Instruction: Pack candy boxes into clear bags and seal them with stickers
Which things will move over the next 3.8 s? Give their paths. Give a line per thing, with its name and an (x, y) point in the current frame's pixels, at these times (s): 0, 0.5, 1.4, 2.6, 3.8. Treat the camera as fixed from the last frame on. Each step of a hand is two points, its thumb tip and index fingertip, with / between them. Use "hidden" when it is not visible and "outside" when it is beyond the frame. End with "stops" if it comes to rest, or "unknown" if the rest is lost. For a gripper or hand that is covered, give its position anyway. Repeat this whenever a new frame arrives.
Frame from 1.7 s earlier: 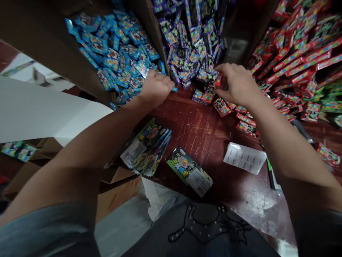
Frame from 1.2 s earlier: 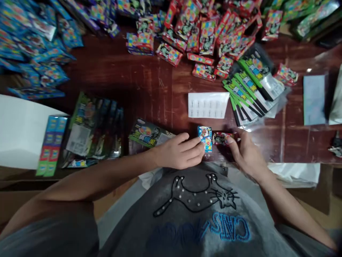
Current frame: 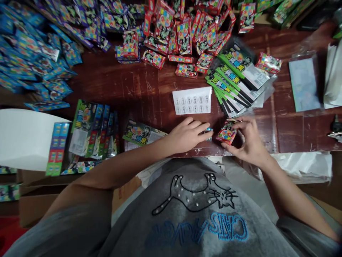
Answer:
blue candy box: (208, 132) (202, 135) (204, 132) stops
red candy box: (227, 132) (213, 136) (219, 127) (219, 127) (218, 129)
left hand: (199, 139)/(210, 135) (200, 144)/(206, 120) (209, 146)/(212, 109) (142, 47)/(130, 31) (181, 116)/(191, 89)
right hand: (223, 144)/(229, 126) (214, 148)/(212, 125) (285, 13)/outside (241, 134)/(238, 114) (220, 142)/(214, 115)

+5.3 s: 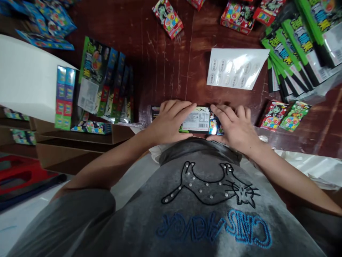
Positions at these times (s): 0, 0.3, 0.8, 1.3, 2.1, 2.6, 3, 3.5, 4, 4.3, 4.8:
clear bag with green and black card: (184, 119) (189, 118) (200, 115) (207, 114) (205, 114) (206, 113) (212, 109) (214, 119) (210, 119) stops
red candy box: (274, 115) (274, 115) (274, 115) (270, 116) (227, 116) hidden hidden hidden hidden hidden hidden
green candy box: (295, 116) (295, 116) (295, 116) (287, 124) (253, 116) (243, 115) (243, 104) hidden hidden hidden hidden
left hand: (192, 133)/(195, 105) (193, 132)/(200, 107) (200, 131)/(208, 104) (208, 129)/(218, 104) (206, 129)/(217, 104) (210, 128)/(218, 101) (212, 124)/(221, 94) (214, 111)/(214, 84) (202, 92)/(206, 93) (208, 93)/(207, 96) (206, 98)/(205, 95)
right hand: (208, 136)/(212, 103) (225, 139)/(225, 107) (218, 140)/(224, 105) (267, 133)/(276, 109) (258, 133)/(257, 102) (235, 129)/(238, 107) (233, 128)/(233, 101) (232, 102)/(229, 93) (226, 103)/(224, 97) (223, 102)/(222, 99) (225, 93)/(222, 97)

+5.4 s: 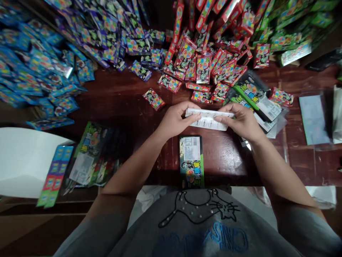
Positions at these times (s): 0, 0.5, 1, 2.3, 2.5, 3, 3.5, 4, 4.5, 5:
clear bag with green and black card: (191, 161) (191, 161) (191, 161) (191, 161) (191, 161) (193, 159) (197, 177) (192, 181) (190, 142) (195, 140)
left hand: (200, 117)/(200, 111) (197, 108)/(194, 114) (206, 116)/(201, 114) (198, 110)/(196, 113) (198, 111)/(197, 113) (188, 133)/(186, 127) (190, 157)/(194, 157) (187, 164)/(181, 158) (169, 158)/(157, 141) (178, 163)/(164, 143)
right hand: (215, 119)/(218, 115) (219, 113)/(222, 122) (219, 116)/(221, 115) (227, 113)/(227, 114) (223, 110)/(220, 101) (222, 128)/(226, 102) (198, 160)/(194, 125) (203, 168)/(201, 134) (215, 154)/(233, 129) (221, 143)/(252, 120)

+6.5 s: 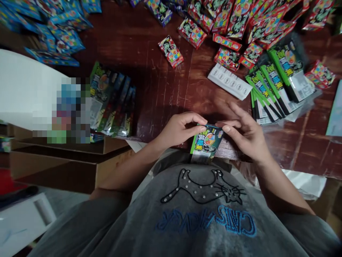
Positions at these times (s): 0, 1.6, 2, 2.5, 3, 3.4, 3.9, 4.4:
clear bag with green and black card: (206, 143) hidden (83, 90) stops
clear bag with green and black card: hidden hidden (241, 98) (188, 125) (177, 125) (183, 117) (179, 110) (179, 110)
purple candy box: hidden (159, 9) (159, 9) (159, 9) (159, 9) (159, 9) (154, 9) (159, 19)
right hand: (225, 128)/(230, 101) (287, 94)/(286, 86) (239, 138)/(238, 127) (198, 117)/(203, 108) (189, 122)/(189, 123) (183, 106)/(186, 110) (159, 17)/(146, 2) (155, 34)/outside

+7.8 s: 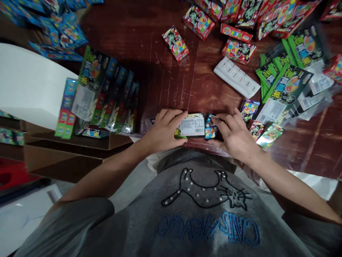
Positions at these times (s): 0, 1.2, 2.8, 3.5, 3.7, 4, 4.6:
clear bag with green and black card: (181, 126) (176, 129) (184, 126) (187, 124) (185, 124) (193, 123) (201, 125)
blue candy box: (211, 127) (210, 139) (199, 118) (205, 119) hidden hidden hidden
purple candy box: (249, 110) (249, 110) hidden hidden (219, 118) (218, 118) hidden
left hand: (183, 137)/(189, 113) (184, 143)/(191, 111) (191, 137)/(187, 112) (193, 137)/(192, 109) (193, 136)/(195, 108) (195, 136)/(200, 108) (205, 138)/(214, 115)
right hand: (208, 139)/(209, 118) (216, 147)/(206, 126) unknown

